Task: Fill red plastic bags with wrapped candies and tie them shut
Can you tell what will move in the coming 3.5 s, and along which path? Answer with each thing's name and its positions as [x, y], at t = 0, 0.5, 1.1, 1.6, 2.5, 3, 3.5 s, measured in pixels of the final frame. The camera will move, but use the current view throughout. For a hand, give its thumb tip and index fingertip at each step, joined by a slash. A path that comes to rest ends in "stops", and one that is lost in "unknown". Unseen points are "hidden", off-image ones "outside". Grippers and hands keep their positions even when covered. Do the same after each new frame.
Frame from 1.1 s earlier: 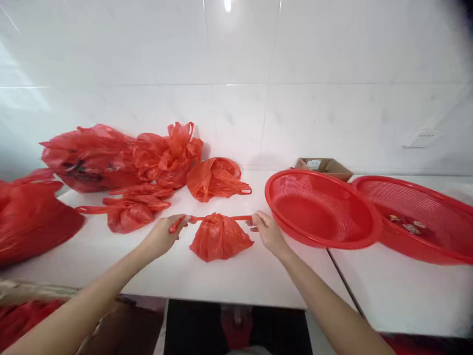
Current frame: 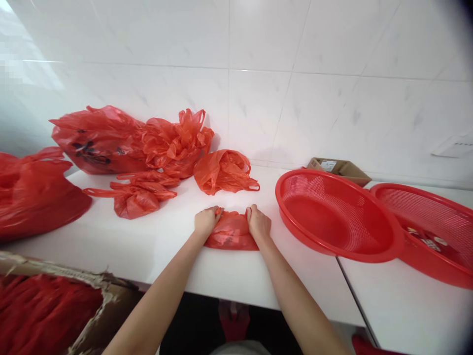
red plastic bag with candies: [231, 231] [228, 228] [230, 225] [228, 224] [208, 233] [116, 225] [124, 213]
left hand: [222, 212]/[216, 215] [208, 210]/[207, 213] [202, 213]/[201, 223] [201, 207]/[197, 206] [212, 214]/[213, 215] [129, 220]/[130, 215] [133, 229]/[127, 233]
right hand: [249, 209]/[251, 213] [257, 209]/[255, 211] [262, 205]/[263, 208] [267, 204]/[261, 207] [263, 205]/[261, 209] [259, 205]/[260, 210] [258, 205]/[258, 211]

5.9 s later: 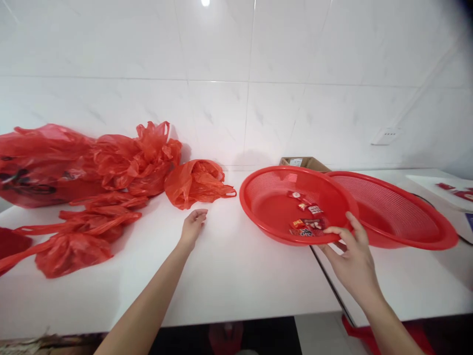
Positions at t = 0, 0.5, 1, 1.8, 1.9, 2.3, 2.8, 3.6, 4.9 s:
red plastic bag: hidden hidden [204, 185] [209, 224] [218, 226] [214, 236] [185, 274] [195, 260] [224, 272]
red plastic bag: hidden hidden hidden [229, 219] [241, 240] [244, 232] [232, 241] [204, 179] [207, 191]
red plastic colander basket: [298, 205] [315, 215] stops
left hand: [207, 214]/[207, 213] [192, 209]/[194, 204] [190, 210]/[193, 196] [189, 212]/[187, 196] [189, 211]/[184, 196] [207, 248]/[205, 226] [173, 260]/[172, 253] [178, 274]/[182, 265] [184, 266]/[183, 261]

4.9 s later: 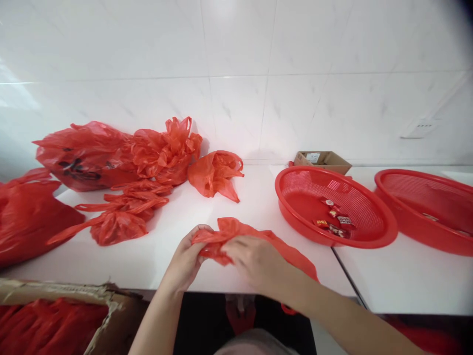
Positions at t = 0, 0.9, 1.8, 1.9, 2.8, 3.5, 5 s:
red plastic bag: [248, 245] [241, 251] [282, 285] [272, 278] [260, 257] [257, 247] [250, 253]
handful of wrapped candies: [326, 226] [326, 226] [325, 225] [327, 222] [259, 245] stops
handful of wrapped candies: [344, 226] [344, 226] [344, 226] [344, 226] [344, 226] [330, 225] [246, 260]
left hand: [212, 238]/[211, 235] [207, 252]/[207, 233] [222, 248]/[220, 244] [220, 242]/[216, 235] [238, 249]/[218, 227] [228, 253]/[226, 231] [218, 254]/[211, 229]
right hand: [237, 251]/[221, 253] [282, 279]/[250, 246] [336, 235]/[325, 230] [336, 228]/[328, 224] [276, 245]/[260, 236] [331, 236]/[325, 226] [278, 191]/[275, 186]

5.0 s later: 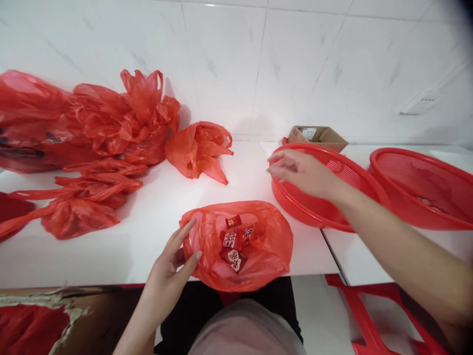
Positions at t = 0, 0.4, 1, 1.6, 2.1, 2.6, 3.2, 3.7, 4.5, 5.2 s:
red plastic bag: [238, 246] [238, 245] [241, 246] [237, 241] [243, 250] [242, 248] [226, 225] [211, 251] [227, 222] [212, 219]
red plastic colander basket: [329, 187] [329, 187] [329, 187] [334, 193] [342, 199] stops
small red and white wrapped candies: hidden [319, 187] [224, 235] [224, 235] hidden hidden hidden hidden hidden hidden
left hand: [201, 250]/[192, 219] [204, 248]/[181, 214] [203, 246]/[185, 216] [204, 233]/[183, 209] [196, 248]/[196, 251] [202, 218]/[203, 227] [125, 104]/[135, 128] [234, 173]/[216, 187] [200, 189]/[219, 184] [186, 218]/[190, 228]
right hand: [272, 174]/[268, 167] [321, 195]/[314, 188] [283, 209]/[273, 192] [325, 244]/[311, 230] [278, 267]/[273, 258] [296, 223]/[296, 230] [310, 119]/[304, 138] [212, 170]/[196, 158] [218, 181]/[209, 176] [242, 177]/[240, 186]

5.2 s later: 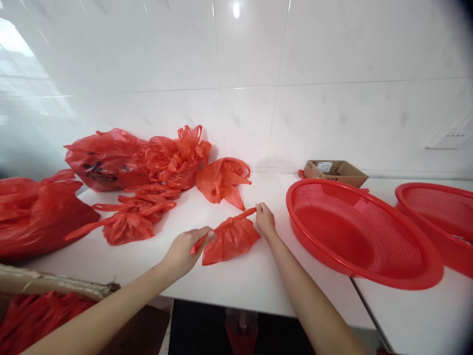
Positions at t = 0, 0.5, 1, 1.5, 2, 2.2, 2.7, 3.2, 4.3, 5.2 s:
red plastic bag: [231, 240] [239, 230] [239, 229] [241, 234] [241, 234] [242, 233] [243, 234] [246, 233] [250, 239] [92, 258]
left hand: [210, 233]/[213, 244] [223, 212]/[225, 215] [221, 219]/[223, 218] [226, 219]/[227, 218] [223, 221]/[226, 224] [223, 221]/[225, 222] [233, 224]/[234, 218] [229, 224]/[233, 238] [246, 226]/[248, 222] [78, 231]/[83, 226]
right hand: [259, 204]/[257, 212] [255, 205]/[252, 209] [258, 208]/[256, 212] [247, 221]/[249, 204] [255, 215]/[253, 199] [259, 217]/[253, 207] [258, 221]/[252, 217] [257, 208]/[258, 210] [269, 202]/[272, 200] [258, 212]/[261, 210]

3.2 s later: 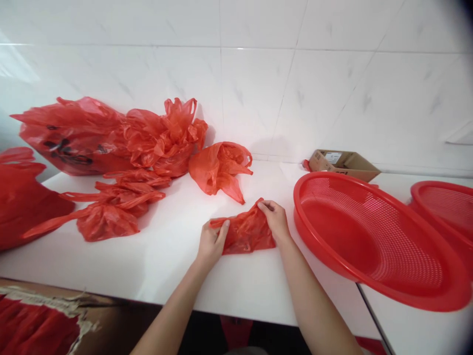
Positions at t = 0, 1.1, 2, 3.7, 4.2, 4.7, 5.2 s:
red plastic bag: [245, 231] [251, 239] [36, 274] hidden hidden [81, 250] [81, 250]
red plastic bag: [230, 180] [230, 180] [230, 180] [230, 180] [230, 180] [229, 177] [231, 194]
red plastic colander basket: [447, 216] [447, 216] hidden outside [424, 228] [316, 213] [367, 214]
red plastic colander basket: [380, 241] [380, 241] [380, 241] [380, 241] outside outside outside
left hand: [226, 222]/[230, 237] [246, 226]/[248, 220] [14, 239]/[28, 229] [292, 218]/[283, 209] [364, 249]/[363, 244] [235, 204]/[238, 194] [228, 226]/[233, 227]
right hand: [259, 203]/[260, 205] [274, 198]/[276, 195] [260, 207]/[262, 205] outside unknown

